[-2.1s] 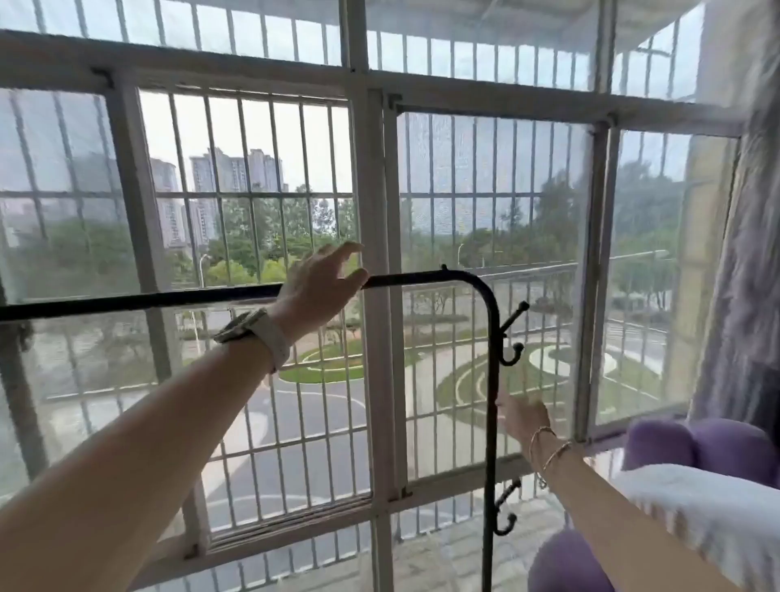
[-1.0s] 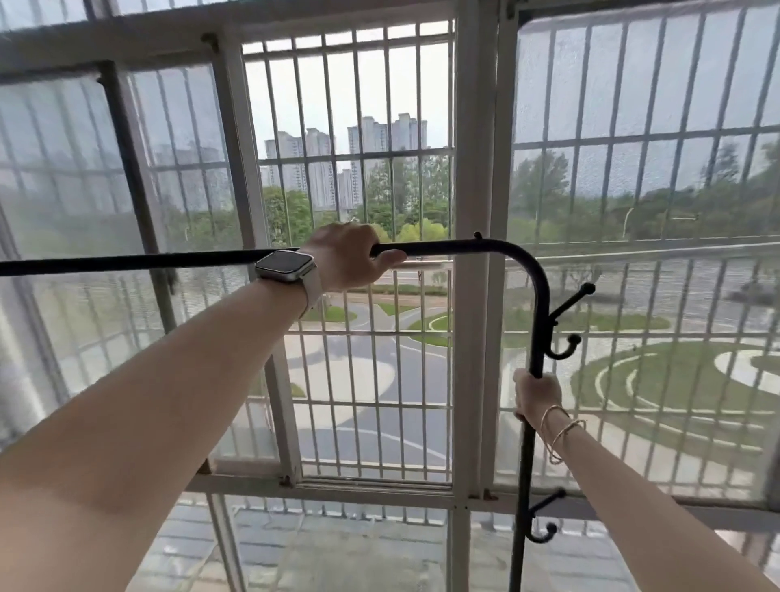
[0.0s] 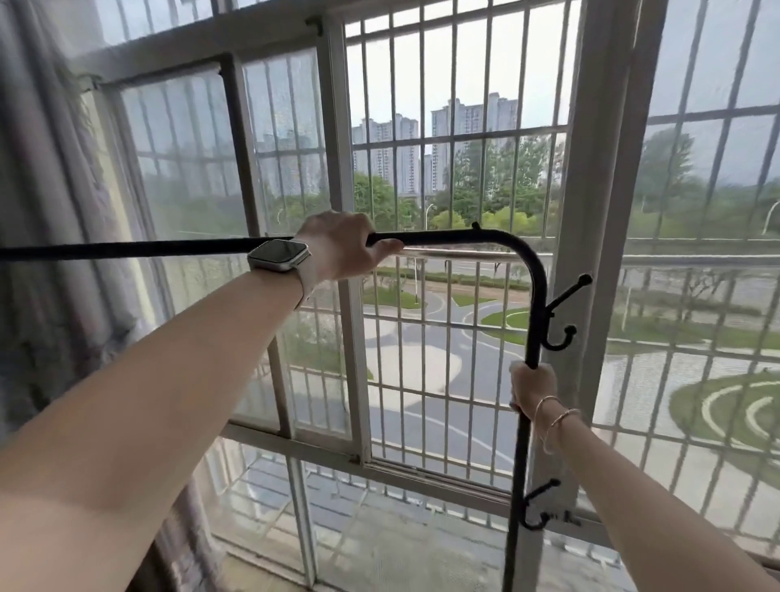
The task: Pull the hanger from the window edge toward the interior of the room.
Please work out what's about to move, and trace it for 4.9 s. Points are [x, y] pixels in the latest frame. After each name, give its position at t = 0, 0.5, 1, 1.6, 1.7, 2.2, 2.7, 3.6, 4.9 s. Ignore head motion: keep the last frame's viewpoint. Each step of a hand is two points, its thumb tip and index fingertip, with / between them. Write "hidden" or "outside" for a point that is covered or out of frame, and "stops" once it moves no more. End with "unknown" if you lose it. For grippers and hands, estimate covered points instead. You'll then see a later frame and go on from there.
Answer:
black metal clothes rack: [189, 247] [132, 249] [87, 249] [66, 248] [60, 247] [17, 251] outside outside outside
left hand: [398, 242]/[355, 260] [334, 240]/[295, 257] [277, 240]/[239, 254] [262, 239]/[229, 255] [261, 239]/[228, 253] [247, 238]/[208, 250] [187, 240]/[142, 254] [31, 247]/outside [7, 243]/outside
right hand: [515, 369]/[515, 374] [453, 355]/[452, 366] [400, 346]/[400, 354] [378, 338]/[374, 344] [375, 338]/[372, 342] [357, 335]/[357, 338] [306, 334]/[307, 338] [195, 339]/[196, 343] [160, 327]/[162, 328]

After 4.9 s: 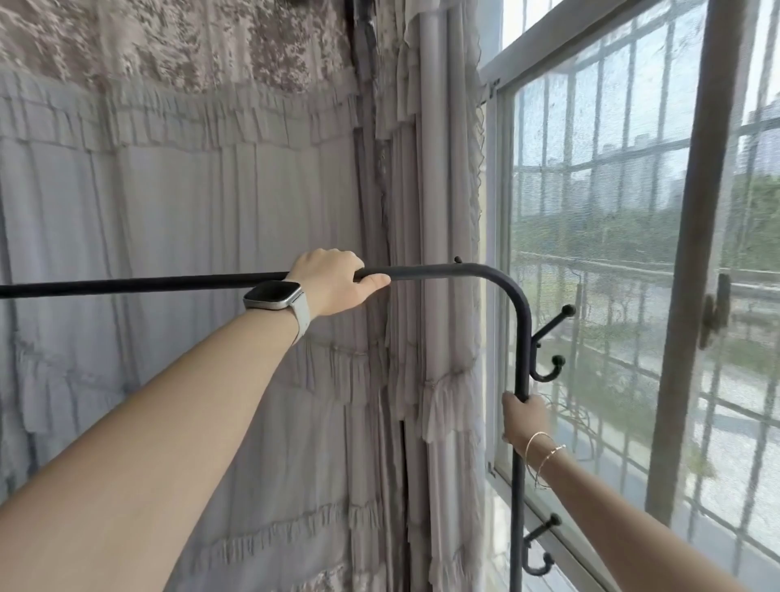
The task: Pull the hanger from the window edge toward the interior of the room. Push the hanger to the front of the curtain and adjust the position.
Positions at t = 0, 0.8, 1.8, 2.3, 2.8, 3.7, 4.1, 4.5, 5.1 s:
black metal clothes rack: [189, 283] [201, 282] [234, 284] [164, 288] [153, 286] [155, 282] [156, 280] [62, 290] [72, 289]
left hand: [386, 273]/[344, 287] [395, 272]/[353, 284] [431, 271]/[389, 287] [359, 272]/[321, 287] [347, 270]/[311, 284] [337, 266]/[306, 279] [305, 268]/[295, 271] [176, 281]/[191, 269] outside
right hand: [510, 402]/[513, 406] [512, 401]/[517, 403] [529, 393]/[537, 395] [463, 380]/[466, 387] [445, 371]/[446, 375] [428, 358]/[429, 367] [428, 356]/[431, 368] unknown

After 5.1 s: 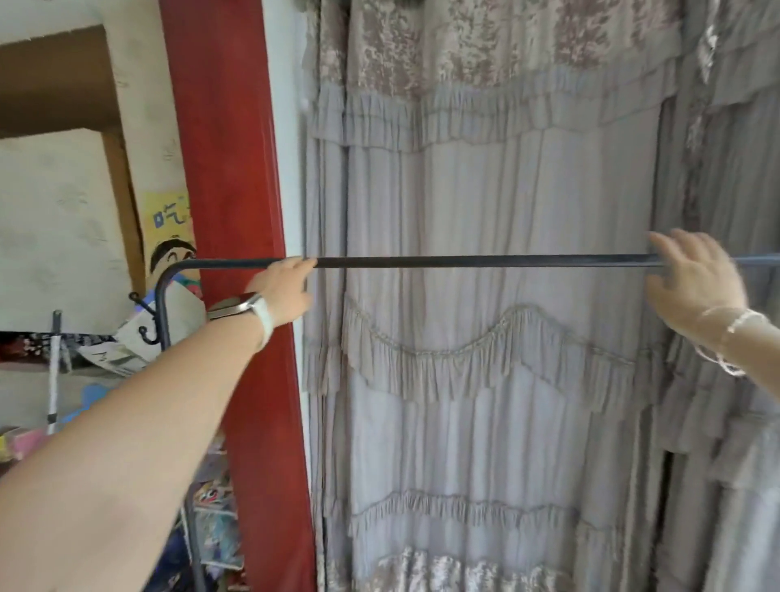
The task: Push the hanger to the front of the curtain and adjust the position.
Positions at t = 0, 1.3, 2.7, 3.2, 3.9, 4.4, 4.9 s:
black metal clothes rack: [463, 261] [442, 261] [475, 261] [480, 261] [487, 262] stops
left hand: [303, 289]/[311, 253] [306, 273]/[305, 252] [343, 289]/[349, 249] [351, 292]/[354, 249] [359, 295]/[364, 250] [357, 292]/[365, 252] [348, 303]/[353, 250]
right hand: [656, 280]/[664, 243] [455, 259]/[471, 261] [492, 258]/[510, 267] [500, 259]/[519, 268] [513, 259]/[534, 270] [516, 258]/[536, 271] [509, 258]/[528, 271]

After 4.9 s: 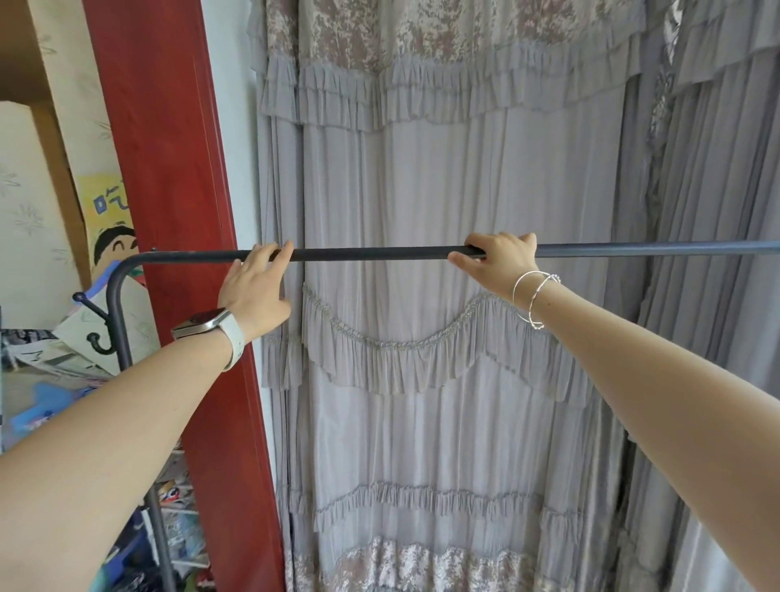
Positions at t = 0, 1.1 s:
black metal clothes rack: [433, 253] [408, 252]
left hand: [280, 299]/[286, 240] [250, 302]/[253, 237]
right hand: [455, 248]/[476, 262] [421, 247]/[438, 263]

